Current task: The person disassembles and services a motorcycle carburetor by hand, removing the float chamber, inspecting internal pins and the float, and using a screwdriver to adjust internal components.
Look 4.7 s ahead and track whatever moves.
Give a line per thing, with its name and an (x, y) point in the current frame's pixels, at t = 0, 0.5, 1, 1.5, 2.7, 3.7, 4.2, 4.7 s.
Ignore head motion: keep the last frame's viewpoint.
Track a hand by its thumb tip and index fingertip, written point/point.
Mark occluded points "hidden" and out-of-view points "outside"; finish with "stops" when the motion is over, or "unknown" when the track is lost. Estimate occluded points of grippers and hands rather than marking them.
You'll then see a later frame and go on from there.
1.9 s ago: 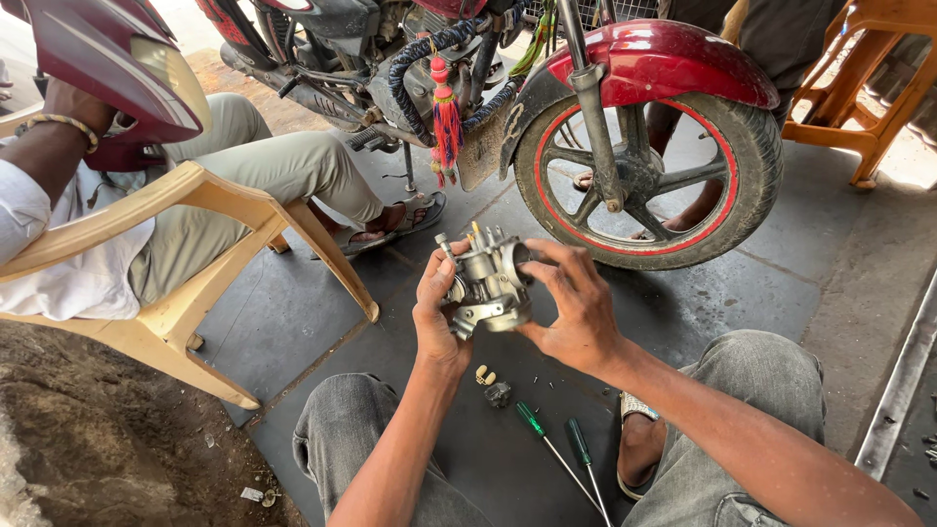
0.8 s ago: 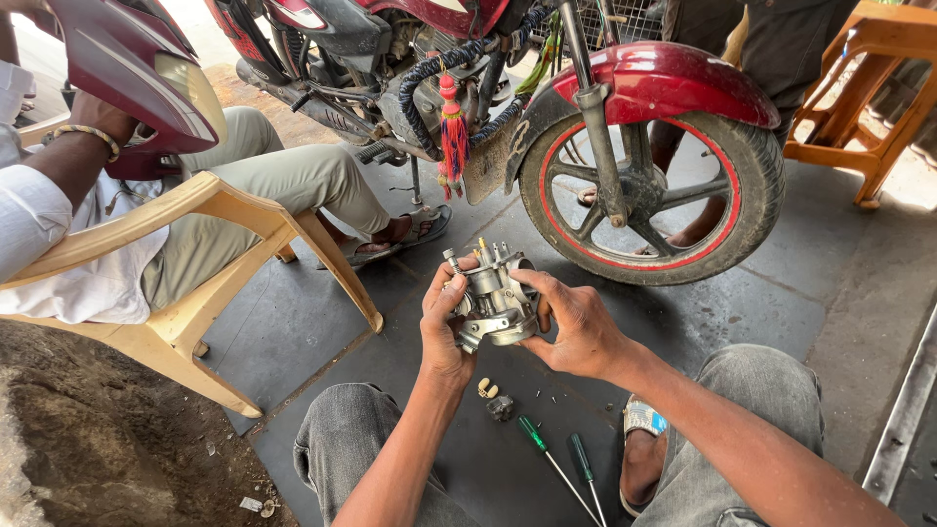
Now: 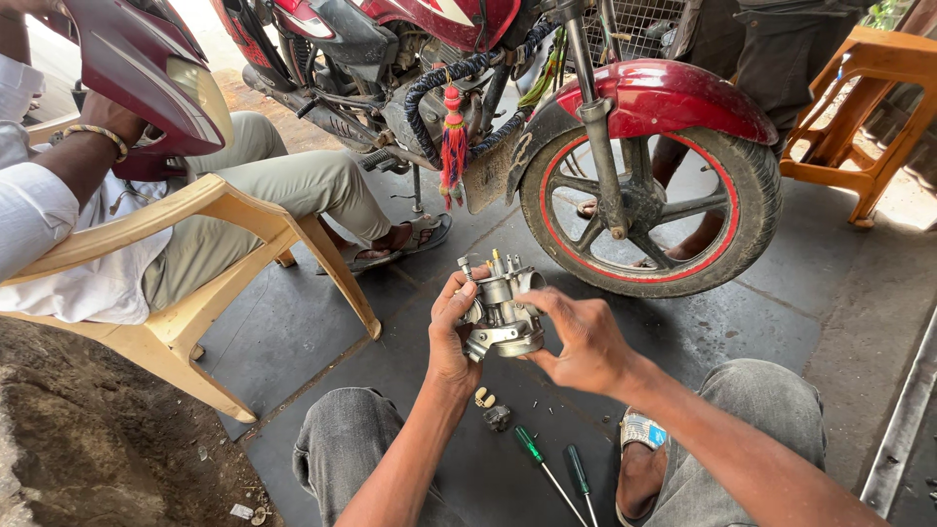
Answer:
silver metal carburetor body: (502, 310) (500, 310) (499, 308) (499, 309) (505, 256) (493, 238) (504, 241) (515, 315)
left hand: (469, 286)/(483, 274) (468, 287)/(482, 275) (468, 283)/(484, 272) (469, 282)/(482, 274) (516, 252)/(482, 217) (475, 216)/(479, 194) (486, 222)/(495, 198) (482, 270)/(514, 225)
right hand: (516, 350)/(524, 295) (517, 359)/(520, 289) (517, 352)/(521, 284) (518, 355)/(510, 284) (527, 313)/(533, 228) (550, 336)/(528, 241) (592, 316)/(534, 234) (595, 263)/(580, 255)

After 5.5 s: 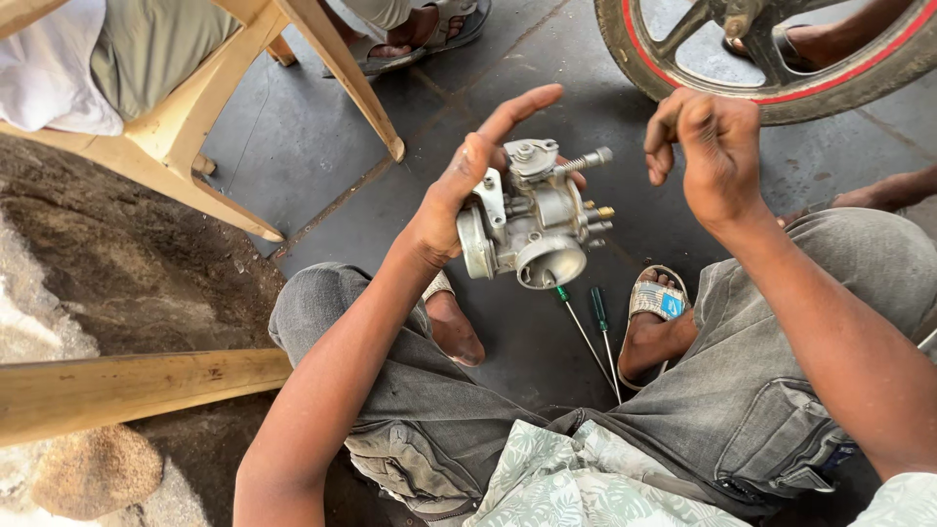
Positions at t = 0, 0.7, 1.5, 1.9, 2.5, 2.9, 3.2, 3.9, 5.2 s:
silver metal carburetor body: (530, 217) (555, 186) (588, 154) (555, 139) (543, 146) (555, 144) (558, 122) (556, 113) (558, 123)
left hand: (471, 154)/(556, 94) (453, 111)/(563, 71) (517, 121)/(557, 125) (479, 98)/(505, 95) (457, 100)/(494, 99) (462, 97)/(492, 115) (463, 86)/(510, 109) (464, 84)/(512, 104) (467, 78)/(519, 99)
right hand: (692, 111)/(655, 152) (661, 157)/(663, 161) (596, 215)/(627, 134) unknown

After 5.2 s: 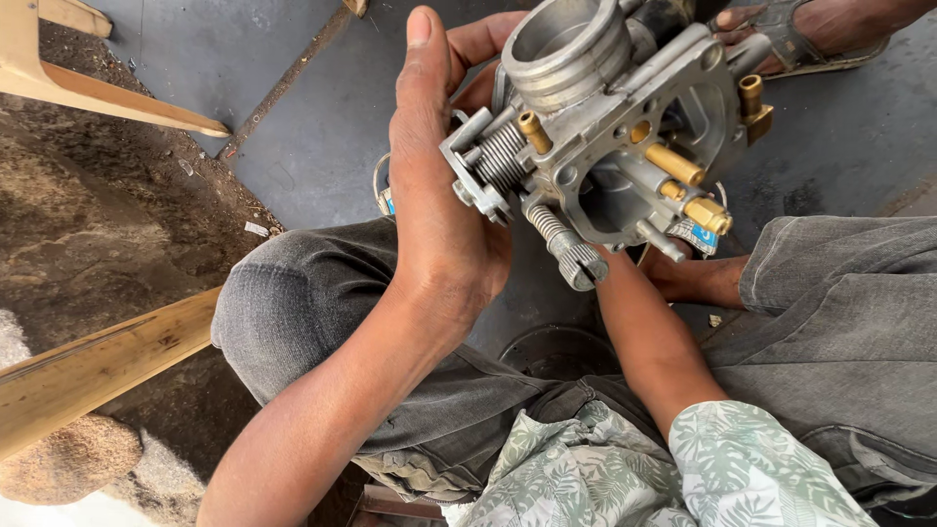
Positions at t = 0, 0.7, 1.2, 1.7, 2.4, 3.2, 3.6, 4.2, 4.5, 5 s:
silver metal carburetor body: (615, 132) (617, 124) (618, 134) (609, 132) (605, 127) (605, 126) (626, 139) (581, 139) (579, 246) (584, 277)
left hand: (410, 47)/(529, 57) (411, 32)/(533, 51) (403, 34)/(527, 44) (399, 35)/(526, 38) (388, 32)/(510, 46) (388, 26)/(512, 33) (396, 30)/(523, 36) (417, 87)/(516, 83) (471, 213)/(536, 216) (502, 264)/(574, 251)
right hand: (529, 169)/(554, 158) (526, 172)/(549, 163) (550, 156)/(572, 149) (545, 152)/(566, 147) (546, 149)/(566, 145) (545, 149)/(562, 148) (541, 151)/(558, 150) (541, 111)/(558, 116) outside/(595, 18) outside

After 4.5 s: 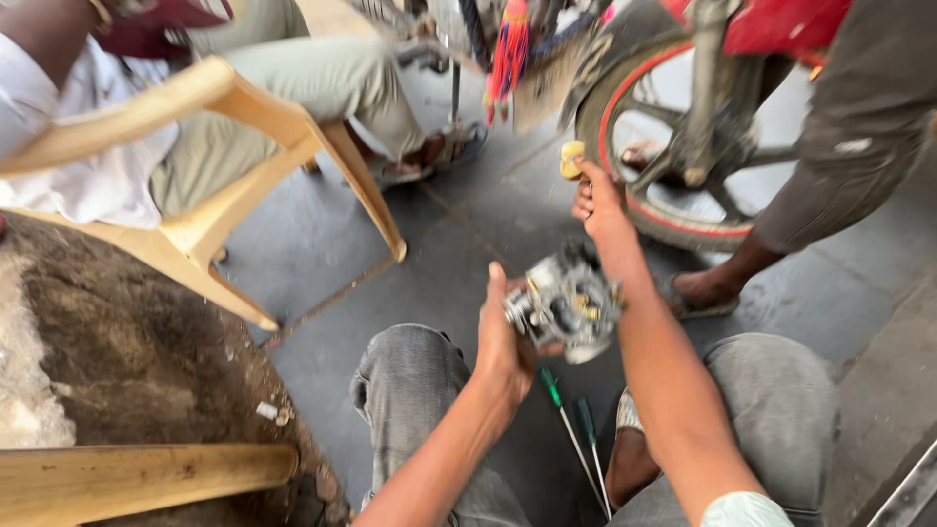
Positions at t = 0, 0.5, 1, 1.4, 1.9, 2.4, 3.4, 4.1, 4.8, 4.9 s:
silver metal carburetor body: (567, 305) (568, 335) (590, 331) (588, 337) (578, 331) (581, 363) (557, 331) (583, 380) stops
cream plastic twin float: (572, 160) (625, 75) (609, 72) (611, 95) (576, 138) (576, 166) (560, 173) (513, 158) (520, 255) (519, 260)
left hand: (494, 265)/(538, 281) (510, 306)/(562, 312) (511, 307)/(576, 305) (524, 345)/(565, 322) (547, 347)/(538, 329) (549, 380)/(552, 333) (527, 358)/(547, 341) (508, 261)/(432, 182) (551, 281)/(519, 213) (549, 287)/(517, 220)
right hand: (576, 168)/(585, 182) (633, 75)/(652, 100) (618, 76)/(637, 103) (623, 96)/(631, 124) (591, 144)/(607, 171) (592, 166)/(594, 195) (579, 177)/(582, 197) (541, 149)/(536, 156) (539, 239)/(530, 232) (541, 246)/(532, 242)

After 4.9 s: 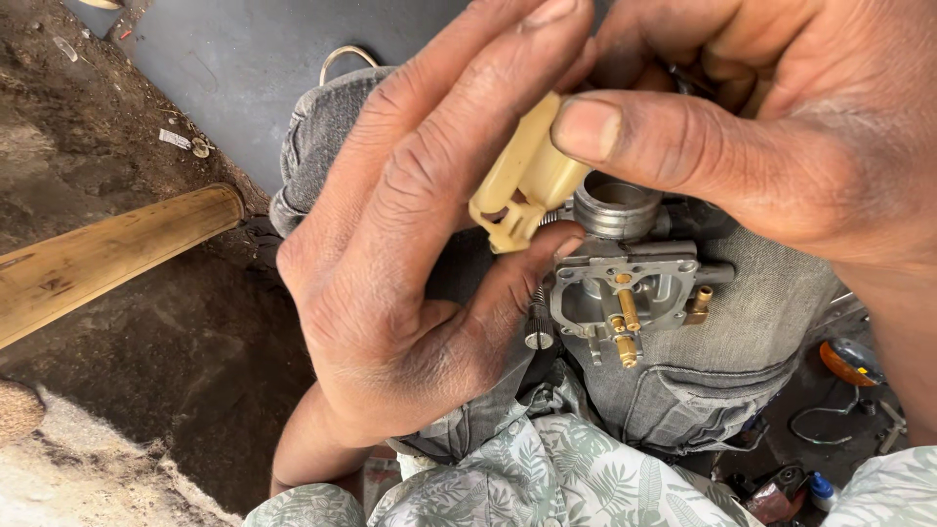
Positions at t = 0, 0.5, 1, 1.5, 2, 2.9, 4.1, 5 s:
cream plastic twin float: (527, 173) (475, 200) (515, 176) (556, 118) (539, 114) (533, 140) (523, 220) (540, 199)
small metal float needle valve: hidden (676, 139) (640, 126) (633, 132) (626, 138) (621, 161) (634, 198) (624, 149)
thin steel hinge pin: hidden (691, 133) (664, 134) (665, 136) (654, 143) (660, 161) hidden hidden
left hand: (600, 233)/(525, 65) (534, 259)/(469, 83) (573, 165)/(566, 96) (599, 122)/(571, 87) (583, 156)/(597, 139) (597, 179)/(611, 142) (603, 285)/(574, 100) (591, 243)/(532, 78)
right hand: (582, 133)/(547, 115) (737, 64)/(638, 124) (767, 95)/(628, 90) (801, 66)/(598, 51) (774, 48)/(611, 30) (730, 77)/(568, 83) (662, 190)/(628, 199) (658, 145)/(617, 147)

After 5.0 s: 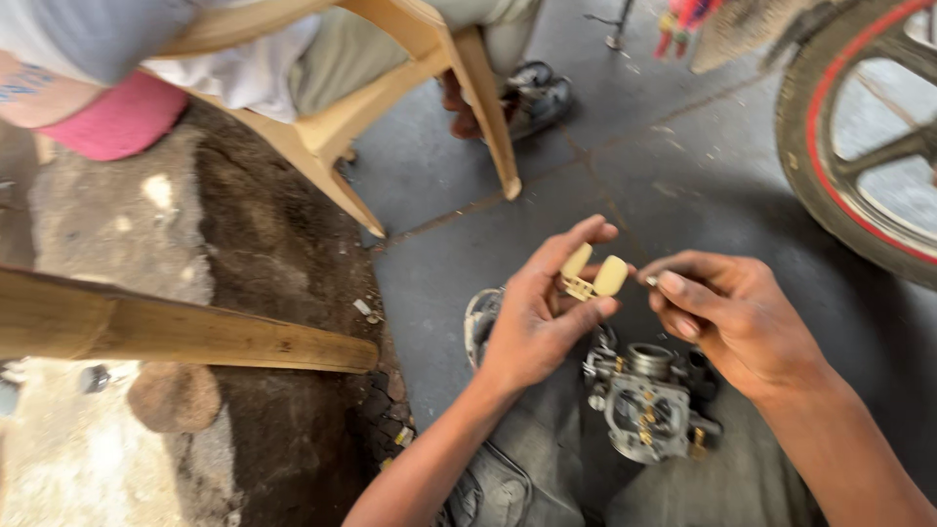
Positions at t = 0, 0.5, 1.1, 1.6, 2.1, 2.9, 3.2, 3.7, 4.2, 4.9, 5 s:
silver metal carburetor body: (647, 405) (647, 405) (647, 405) (647, 405) (647, 405) (647, 405) (647, 405) (647, 405) (647, 405) (643, 358) (645, 359)
cream plastic twin float: (591, 274) (604, 280) (619, 276) (666, 300) (672, 352) (661, 376) (668, 381) (674, 385) (663, 379) (632, 362) (629, 362)
small metal float needle valve: (651, 280) (662, 270) (680, 281) (696, 332) hidden hidden hidden hidden hidden hidden hidden
left hand: (613, 306)/(601, 219) (633, 315)/(611, 241) (630, 317)/(627, 243) (667, 343)/(674, 289) (680, 394)/(675, 359) (684, 422)/(654, 381) (686, 431)/(664, 388) (694, 435)/(669, 382) (684, 426)/(657, 363) (651, 401)/(626, 346) (649, 401)/(623, 345)
right hand: (670, 281)/(649, 279) (679, 269)/(664, 276) (701, 279)/(682, 282) (726, 336)/(699, 334) (704, 361)/(675, 343) (708, 380)/(684, 362) (709, 377)/(682, 359) (708, 377)/(678, 359) (724, 383)/(695, 364) (649, 315)/(670, 294) (642, 322)/(670, 306)

